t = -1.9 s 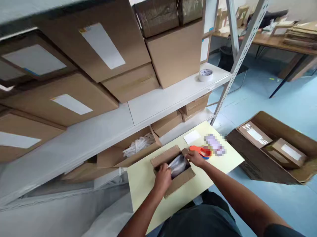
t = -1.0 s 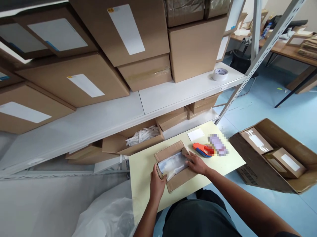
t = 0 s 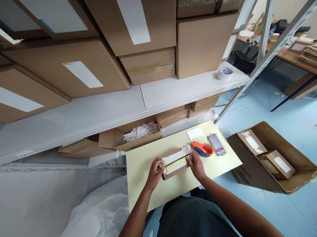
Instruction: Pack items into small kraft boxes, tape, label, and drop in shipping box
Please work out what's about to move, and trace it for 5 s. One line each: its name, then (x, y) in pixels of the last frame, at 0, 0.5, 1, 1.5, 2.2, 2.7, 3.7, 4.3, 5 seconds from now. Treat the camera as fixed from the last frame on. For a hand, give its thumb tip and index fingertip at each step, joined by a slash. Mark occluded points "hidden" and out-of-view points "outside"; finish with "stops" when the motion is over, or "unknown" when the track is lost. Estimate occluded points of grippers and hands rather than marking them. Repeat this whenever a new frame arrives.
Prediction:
small kraft box: (176, 163) (175, 162) (178, 162) (175, 163) (176, 162) (175, 162) (171, 166) (171, 166) (175, 165)
orange and blue tape dispenser: (203, 149) (201, 148) (193, 146) (180, 173) (185, 177) (183, 168) (174, 167) stops
left hand: (162, 165)/(164, 162) (163, 166)/(164, 163) (164, 169)/(165, 164) (162, 171)/(167, 166) (185, 153)/(187, 147) (168, 151)/(171, 149) (150, 173)/(154, 174) (158, 170)/(155, 167) (166, 173)/(165, 159)
right hand: (188, 157)/(188, 154) (198, 151)/(198, 146) (194, 151)/(195, 150) (187, 177)/(183, 171) (191, 183)/(189, 177) (188, 174)/(187, 168) (177, 169)/(181, 165) (177, 168)/(179, 164) (177, 166)/(180, 163)

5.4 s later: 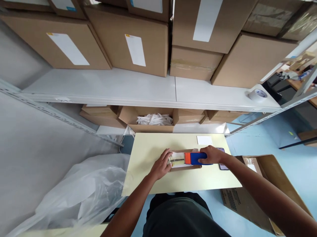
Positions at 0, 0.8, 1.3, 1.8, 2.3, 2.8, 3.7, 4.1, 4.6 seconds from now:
orange and blue tape dispenser: (195, 158) (204, 158) (209, 159) (206, 161) (212, 163) (209, 164) (213, 169) (214, 172) (202, 181)
left hand: (170, 164)/(173, 153) (184, 170)/(185, 151) (178, 170)/(182, 153) (179, 172)/(184, 153) (192, 170)/(195, 161) (191, 170)/(196, 161) (194, 172)/(199, 158) (177, 170)/(179, 154) (192, 171)/(192, 174)
right hand: (201, 161)/(202, 158) (205, 161)/(209, 159) (210, 162)/(213, 160) (206, 164)/(208, 162) (211, 165)/(213, 163) (205, 164)/(210, 162) (215, 165)/(214, 173) (218, 174)/(214, 176) (206, 187)/(206, 184)

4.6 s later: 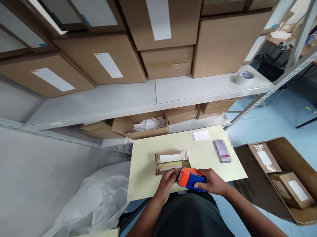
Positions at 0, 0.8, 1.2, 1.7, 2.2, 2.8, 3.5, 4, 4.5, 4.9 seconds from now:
small kraft box: (172, 162) (172, 161) (167, 163) (167, 166) (173, 164) (169, 166) (165, 168) (167, 172) stops
orange and blue tape dispenser: (191, 179) (200, 173) (211, 170) (208, 168) (198, 166) (191, 163) (185, 162) (185, 163) (185, 164) (184, 166)
left hand: (179, 171)/(182, 174) (179, 178)/(181, 154) (166, 154)/(165, 147) (158, 158)/(156, 157) (189, 152)/(188, 157) (178, 145)/(177, 146) (171, 147)/(170, 144) (175, 149)/(175, 149) (170, 149)/(170, 152) (167, 146)/(168, 145)
right hand: (193, 186)/(197, 182) (200, 177)/(205, 177) (212, 171)/(215, 177) (210, 168)/(211, 174) (198, 166)/(201, 171) (193, 155)/(190, 161) (187, 153)/(184, 158) (187, 154)/(183, 159) (187, 154)/(183, 160) (185, 157)/(181, 162)

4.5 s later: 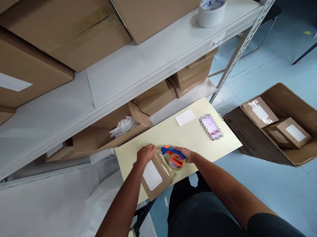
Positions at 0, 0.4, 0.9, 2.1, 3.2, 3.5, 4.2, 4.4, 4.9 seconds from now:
small kraft box: (156, 174) (154, 175) (150, 167) (148, 162) (148, 160) (148, 160) (148, 154) (148, 149) (152, 145)
orange and blue tape dispenser: (174, 157) (172, 160) (170, 155) (184, 149) (186, 152) (187, 150) (182, 152) (179, 149) (178, 147)
left hand: (153, 148)/(156, 149) (147, 147)/(149, 144) (170, 175)/(171, 168) (163, 173)/(168, 163) (155, 144)/(151, 137) (157, 181)/(161, 171) (154, 175)/(159, 167) (158, 168)/(160, 163) (167, 161)/(168, 155)
right hand: (173, 146)/(171, 153) (171, 150)/(169, 157) (170, 145)/(166, 153) (180, 140)/(179, 146) (183, 142)/(182, 149) (185, 141)/(184, 147) (180, 142)/(178, 149) (178, 140)/(175, 147) (176, 138)/(173, 144)

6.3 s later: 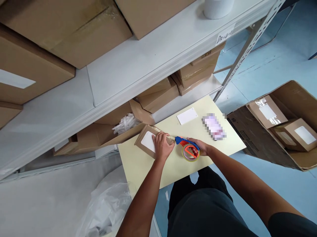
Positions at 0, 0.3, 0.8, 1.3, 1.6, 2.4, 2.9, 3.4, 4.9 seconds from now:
small kraft box: (153, 142) (153, 142) (149, 147) (145, 154) (146, 154) (147, 153) (147, 153) (146, 155) (156, 152)
orange and blue tape dispenser: (189, 147) (188, 150) (182, 142) (186, 158) (187, 158) (183, 159) (184, 172) (184, 135) (131, 52)
left hand: (171, 141)/(170, 136) (173, 144)/(173, 138) (162, 137)/(159, 137) (155, 140)/(151, 133) (161, 157)/(164, 144) (167, 150)/(166, 146) (168, 145)/(167, 145) (165, 148)/(169, 147) (140, 168)/(136, 157)
right hand: (186, 139)/(185, 145) (187, 141)/(185, 147) (182, 134)/(181, 140) (184, 148)/(182, 154) (185, 148)/(183, 154) (175, 153)/(180, 158) (176, 164)/(186, 168) (186, 135)/(189, 139) (154, 163)/(161, 151)

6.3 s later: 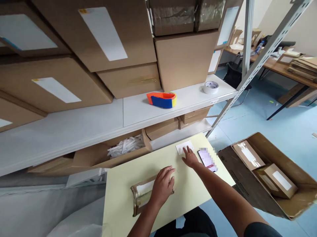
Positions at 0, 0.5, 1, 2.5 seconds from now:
white adhesive label: (185, 148) (187, 161) (188, 166) (155, 161)
label backing paper: hidden hidden (193, 175) (183, 167)
left hand: (172, 176)/(176, 169) (185, 167)/(183, 162) (189, 169)/(185, 170) (145, 164)/(146, 163)
right hand: (183, 158)/(183, 148) (193, 173)/(187, 168) (195, 171)/(194, 164) (185, 170)/(181, 163)

